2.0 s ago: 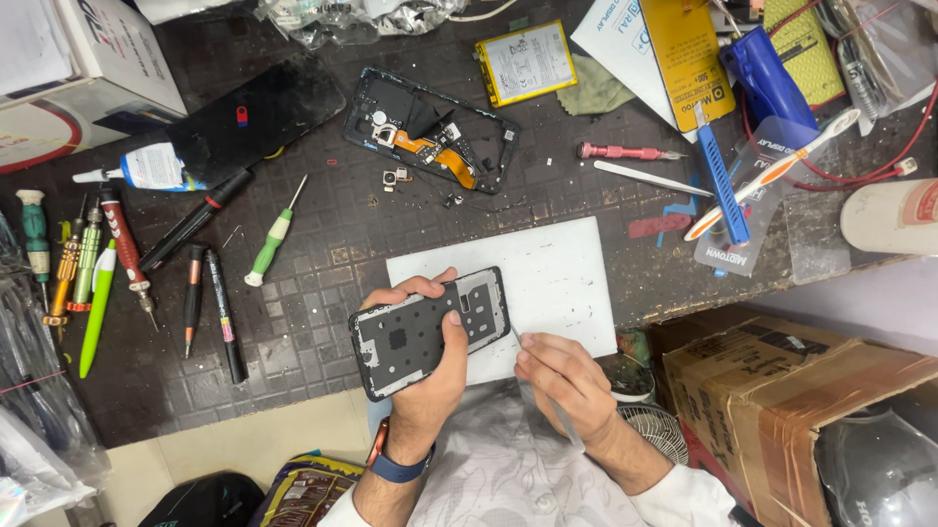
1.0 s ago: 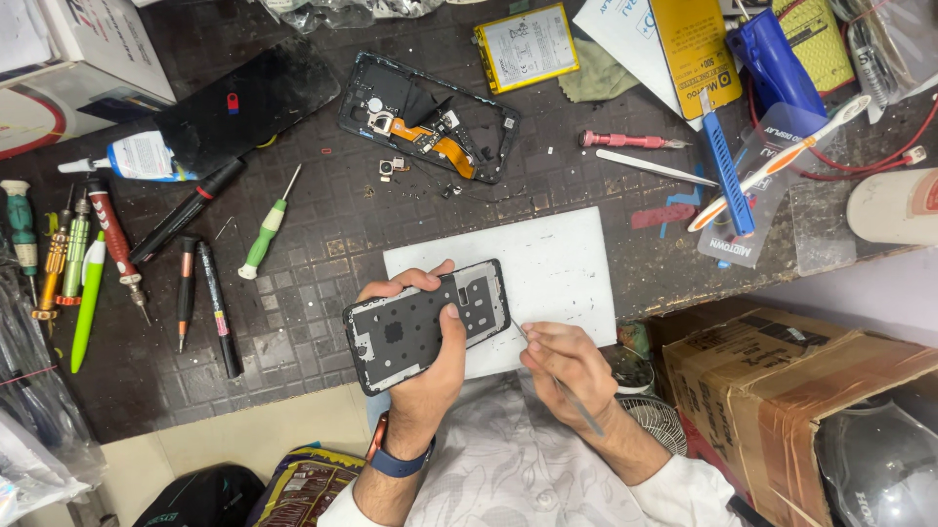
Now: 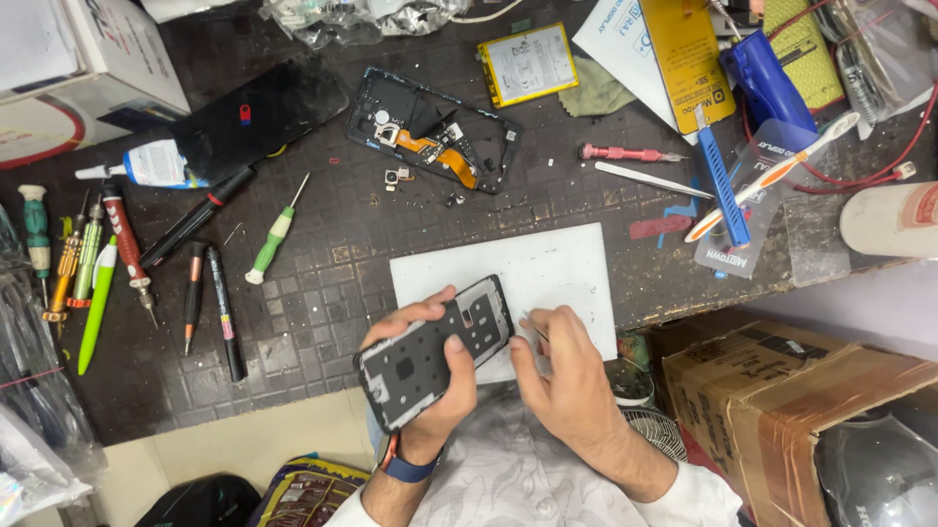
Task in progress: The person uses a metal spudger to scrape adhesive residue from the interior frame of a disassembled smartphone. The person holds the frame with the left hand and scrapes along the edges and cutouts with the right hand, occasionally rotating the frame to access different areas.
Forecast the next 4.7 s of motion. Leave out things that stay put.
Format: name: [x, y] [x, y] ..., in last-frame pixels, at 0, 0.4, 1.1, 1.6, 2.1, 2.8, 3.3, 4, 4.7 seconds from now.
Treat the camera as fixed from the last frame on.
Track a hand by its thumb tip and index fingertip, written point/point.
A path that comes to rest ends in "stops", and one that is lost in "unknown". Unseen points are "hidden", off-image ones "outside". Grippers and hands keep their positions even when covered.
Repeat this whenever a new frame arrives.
black and silver phone frame: [434, 351] [425, 354] [423, 346] [363, 435] [408, 363] [436, 336] [450, 341] stops
metal spudger: [533, 340] [504, 322] [559, 326] hidden hidden [801, 268] [686, 288] [606, 338] [598, 358]
white rectangular board: [509, 300] [509, 300] [509, 300] [537, 327] [885, 114] [798, 72] stops
left hand: [452, 338]/[407, 316] [440, 338]/[393, 320] [431, 332]/[387, 306] [357, 451]/[279, 404] [442, 359]/[365, 327] [497, 355]/[417, 292] [503, 376]/[478, 316] [509, 369]/[467, 305] [509, 366]/[450, 299]
right hand: [524, 344]/[535, 331] [511, 332]/[520, 328] [546, 369]/[569, 320] [635, 353]/[653, 332] [894, 218]/[875, 209] [852, 251]/[827, 246] [659, 296]/[666, 286] [576, 336]/[584, 322] [566, 343]/[573, 337]

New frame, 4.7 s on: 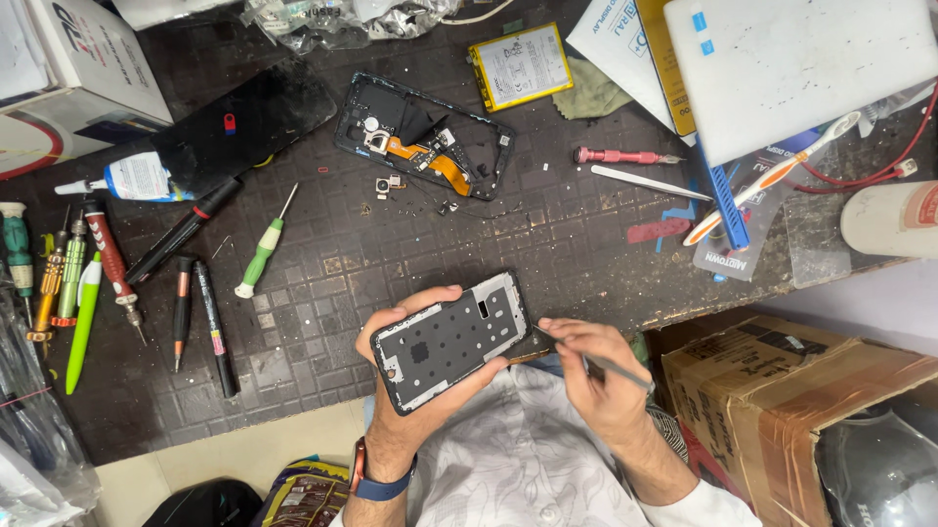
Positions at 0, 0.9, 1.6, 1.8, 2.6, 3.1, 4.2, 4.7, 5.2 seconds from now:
metal spudger: [594, 359] [581, 346] [585, 345] [588, 343] [568, 371] [591, 354] [581, 337] [581, 316] [601, 308]
left hand: [504, 370]/[444, 305] [493, 350]/[443, 285] [493, 346]/[418, 275] [493, 347]/[418, 276] [493, 347]/[415, 275] [498, 349]/[420, 280] [492, 352]/[415, 276] [496, 362]/[459, 309] [503, 372]/[467, 321]
right hand: [561, 344]/[569, 339] [546, 315]/[553, 317] [551, 320]/[569, 320] [550, 320]/[571, 320] [537, 320]/[548, 330] [549, 318]/[574, 324] [545, 314]/[547, 304] [558, 305]/[557, 289] [573, 303]/[568, 287]

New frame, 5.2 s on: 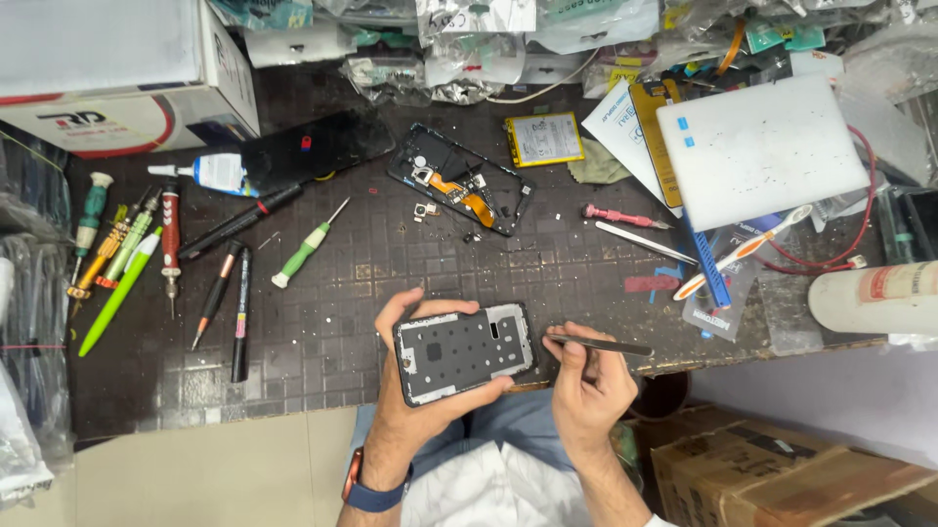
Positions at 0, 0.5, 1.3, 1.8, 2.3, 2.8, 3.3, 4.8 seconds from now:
metal spudger: [598, 344] [604, 338] [600, 391] [595, 394] [591, 401] [595, 401] [587, 406] [537, 306]
left hand: [505, 389]/[478, 333] [510, 393]/[471, 326] [508, 381]/[432, 301] [508, 378]/[435, 304] [506, 378]/[434, 306] [505, 378]/[433, 306] [507, 378]/[439, 307] [510, 382]/[474, 314]
right hand: [573, 337]/[570, 323] [580, 334]/[579, 318] [562, 362]/[567, 362] [560, 362]/[566, 359] [557, 361]/[564, 360] [556, 362]/[564, 363] [554, 360]/[560, 359] [544, 333]/[557, 335]

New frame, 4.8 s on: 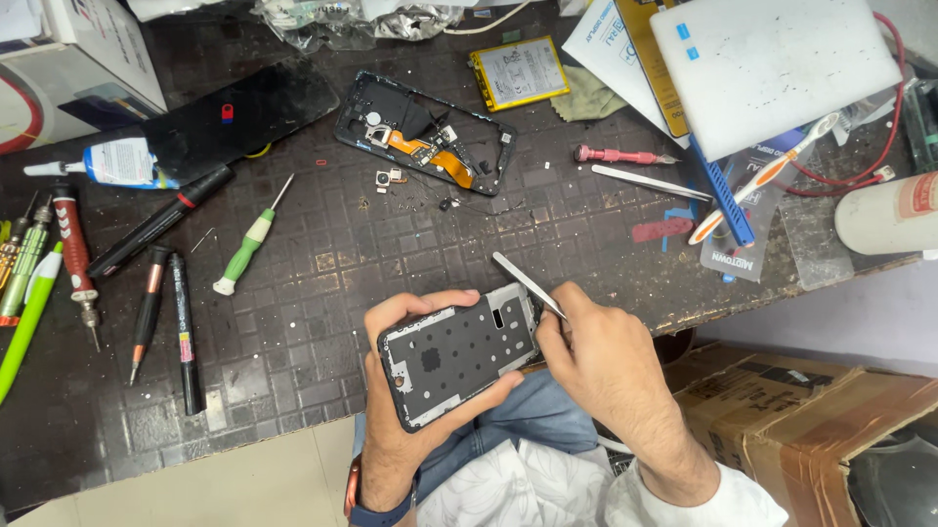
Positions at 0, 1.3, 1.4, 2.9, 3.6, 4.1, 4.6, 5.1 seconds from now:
metal spudger: [533, 288] [518, 291] [518, 290] [603, 290] [606, 310] [594, 356] [602, 361] [615, 373]
left hand: [518, 381]/[466, 310] [518, 383]/[425, 306] [517, 383]/[422, 309] stops
right hand: [545, 317]/[560, 317] [540, 318]/[559, 322] [542, 318]/[560, 320] [567, 290]/[575, 283] [566, 298]/[576, 296] [552, 319]/[562, 316] [561, 327]/[573, 325] [571, 345]/[581, 340]

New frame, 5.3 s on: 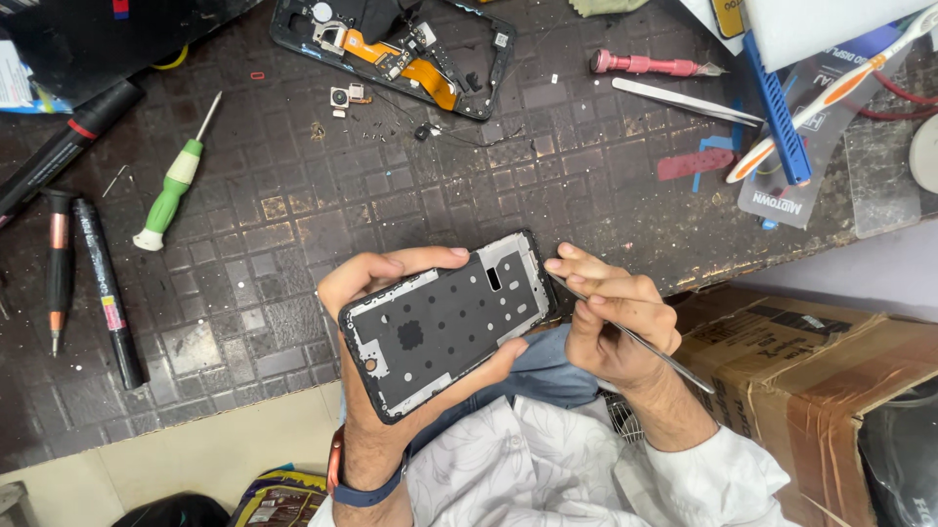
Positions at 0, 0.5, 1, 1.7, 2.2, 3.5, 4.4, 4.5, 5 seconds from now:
metal spudger: [633, 334] [618, 358] [618, 348] [593, 358] [643, 339] [638, 361] [679, 347] [692, 319] [557, 257]
right hand: [581, 300]/[594, 295] [571, 301]/[578, 300] [570, 300]/[579, 300] [557, 288]/[570, 296] [588, 304]/[599, 298] [580, 316]/[593, 317] [611, 318]/[623, 307] [625, 303]/[629, 291] [555, 287]/[566, 273]

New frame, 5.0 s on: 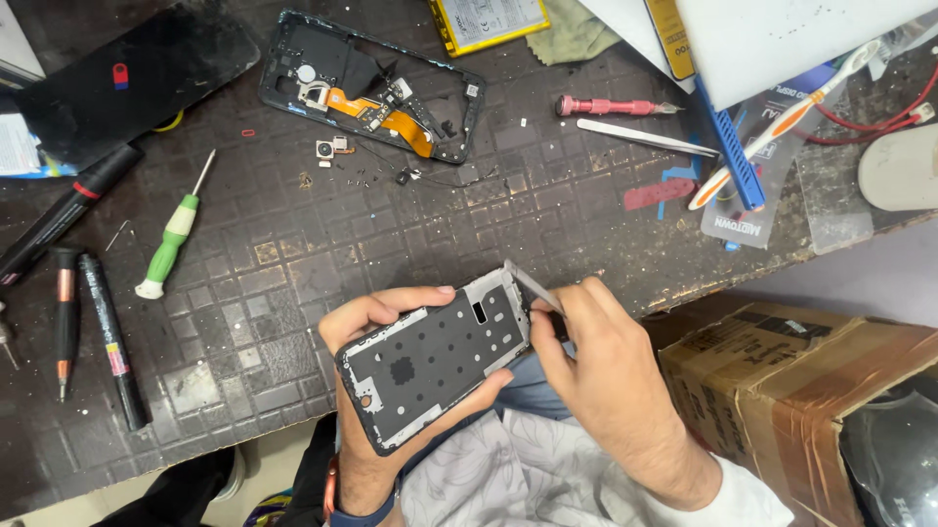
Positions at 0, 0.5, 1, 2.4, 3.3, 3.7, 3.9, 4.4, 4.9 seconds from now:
black and silver phone frame: [435, 357] [436, 364] [435, 365] [435, 362] [442, 362] [440, 363] [434, 365] [437, 365] [417, 368]
metal spudger: [538, 290] [519, 280] [522, 273] [556, 286] [546, 299] [543, 305] [538, 307] [541, 311] [567, 275]
left hand: [504, 379]/[397, 314] [507, 381]/[398, 316] [507, 381]/[397, 316] [504, 381]/[389, 316] [511, 381]/[413, 308] [507, 378]/[430, 315] [508, 380]/[411, 311] [508, 382]/[403, 313] [493, 403]/[361, 334]
right hand: [537, 318]/[547, 305] [534, 306]/[549, 303] [533, 305]/[550, 303] [560, 286]/[569, 301] [556, 294]/[560, 306] [553, 297]/[557, 308] [552, 301]/[557, 309] [551, 303]/[558, 311] [555, 299]/[565, 284]

